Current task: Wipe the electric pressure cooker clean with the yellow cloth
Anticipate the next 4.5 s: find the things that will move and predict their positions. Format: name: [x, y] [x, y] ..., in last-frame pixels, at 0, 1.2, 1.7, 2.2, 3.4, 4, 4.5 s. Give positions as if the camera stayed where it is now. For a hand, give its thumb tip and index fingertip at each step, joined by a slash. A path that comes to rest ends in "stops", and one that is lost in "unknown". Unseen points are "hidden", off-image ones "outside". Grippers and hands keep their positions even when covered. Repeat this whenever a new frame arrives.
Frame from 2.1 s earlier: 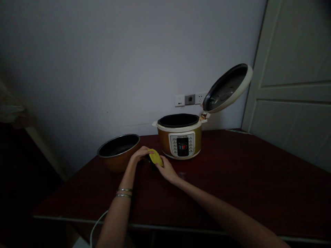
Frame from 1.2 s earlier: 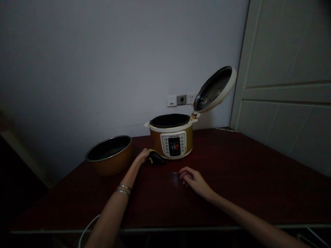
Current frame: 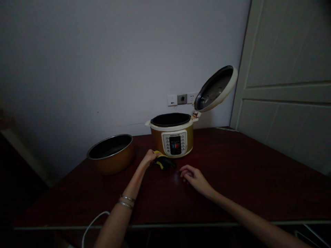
yellow and black cloth: hidden [173, 163] [174, 168] [176, 141] [171, 137] [169, 137] [177, 137]
right hand: [183, 174]/[180, 173] [175, 167]/[175, 154] [171, 176]/[170, 162] [183, 147]/[173, 139] [170, 138]/[168, 133] [167, 137]/[166, 137] [174, 136]/[175, 137]

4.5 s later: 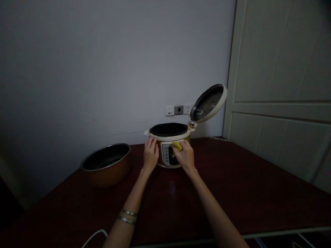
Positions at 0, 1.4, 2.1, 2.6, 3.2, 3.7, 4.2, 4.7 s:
yellow and black cloth: [177, 147] [181, 145] [184, 143] [165, 146] [201, 148] [191, 169] stops
left hand: [157, 146]/[158, 138] [156, 137]/[162, 136] [156, 137]/[162, 136] [156, 138]/[162, 136] [155, 138]/[161, 136] [155, 135]/[161, 136] stops
right hand: [174, 145]/[175, 147] [178, 144]/[178, 145] [182, 143]/[182, 145] [164, 146]/[165, 146] [197, 144]/[199, 146] [201, 154]/[198, 152] [217, 102]/[211, 104] [212, 101]/[212, 100]

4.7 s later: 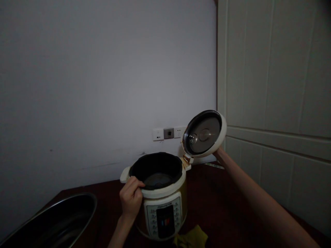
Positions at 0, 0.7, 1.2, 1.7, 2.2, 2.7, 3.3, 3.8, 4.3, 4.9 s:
yellow and black cloth: [192, 238] [192, 238] [192, 238] [192, 238] [192, 238] [192, 238] [192, 238] [186, 244] [184, 190] [182, 149]
white and brown pressure cooker lid: [204, 134] [189, 135] [177, 135] [159, 153] [155, 167] stops
left hand: [136, 186]/[145, 189] [118, 177]/[120, 169] [120, 176]/[122, 170] [121, 175]/[120, 169] [121, 176]/[120, 169] [121, 176]/[120, 169] [121, 176]/[122, 170] [120, 177]/[123, 171] [122, 173]/[123, 162] [133, 162]/[132, 154]

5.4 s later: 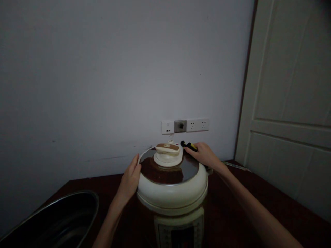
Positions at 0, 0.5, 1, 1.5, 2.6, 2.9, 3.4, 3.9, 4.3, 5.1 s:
yellow and black cloth: [191, 147] [191, 145] [197, 162] [191, 152] [191, 182] [192, 157] [191, 150] [189, 170] [195, 159] [193, 164]
right hand: [185, 148]/[193, 156] [187, 147]/[194, 153] [193, 166]/[194, 169] [188, 154]/[188, 160] [187, 185]/[181, 173] [189, 159]/[188, 164] [186, 150]/[190, 159] [186, 172]/[180, 169] [192, 165]/[187, 161] [191, 170]/[185, 169]

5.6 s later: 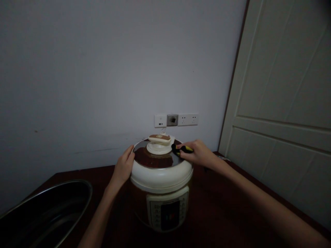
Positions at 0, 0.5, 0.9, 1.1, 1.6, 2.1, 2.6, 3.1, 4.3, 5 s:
yellow and black cloth: [183, 149] [184, 148] [182, 164] [185, 147] [182, 138] [190, 178] [194, 147] [194, 147] [193, 149] [199, 149]
right hand: [181, 155]/[176, 154] [184, 154]/[177, 151] [182, 172]/[172, 167] [184, 149]/[185, 153] [176, 139]/[182, 147] [188, 178]/[183, 170] [187, 142]/[193, 149] [189, 147]/[187, 150] [190, 148]/[190, 150] [192, 141]/[195, 149]

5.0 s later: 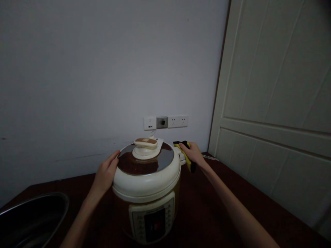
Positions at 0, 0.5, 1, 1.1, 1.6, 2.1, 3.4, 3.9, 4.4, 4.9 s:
yellow and black cloth: [187, 152] [184, 152] [186, 156] [185, 166] [193, 162] [187, 172] [184, 154] [159, 170] [172, 145] [164, 163]
right hand: [179, 144]/[183, 152] [182, 153]/[180, 152] [183, 158]/[180, 154] [183, 167]/[179, 158] [192, 151]/[193, 159] [184, 171]/[182, 163] [182, 149]/[179, 144] [157, 171]/[150, 164] [168, 145]/[171, 153] [161, 163]/[156, 161]

